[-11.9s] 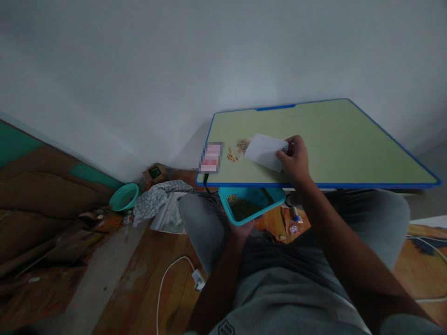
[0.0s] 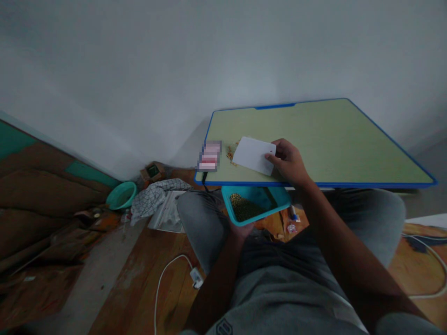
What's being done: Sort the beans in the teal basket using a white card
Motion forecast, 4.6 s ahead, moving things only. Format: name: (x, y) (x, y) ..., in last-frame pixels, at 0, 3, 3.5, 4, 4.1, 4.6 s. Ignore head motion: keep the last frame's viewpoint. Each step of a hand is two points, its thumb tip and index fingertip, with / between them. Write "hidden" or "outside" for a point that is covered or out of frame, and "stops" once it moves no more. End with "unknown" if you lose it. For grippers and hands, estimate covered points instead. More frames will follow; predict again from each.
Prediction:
white card: (254, 155) (258, 152) (252, 157) (251, 161) (250, 162) (247, 165)
right hand: (263, 158)/(271, 151) (267, 154)/(278, 151) (261, 159)/(270, 154) (259, 162)/(270, 157) (258, 163)/(269, 158) (256, 167)/(262, 160)

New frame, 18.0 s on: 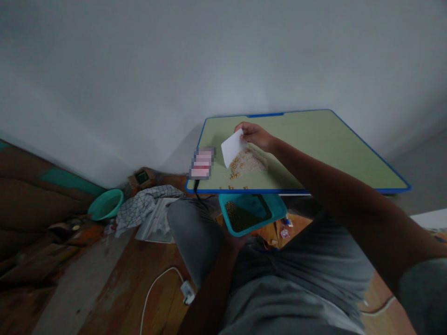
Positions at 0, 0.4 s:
white card: (233, 147) (246, 134)
right hand: (237, 140)/(237, 134) (255, 127)/(260, 124)

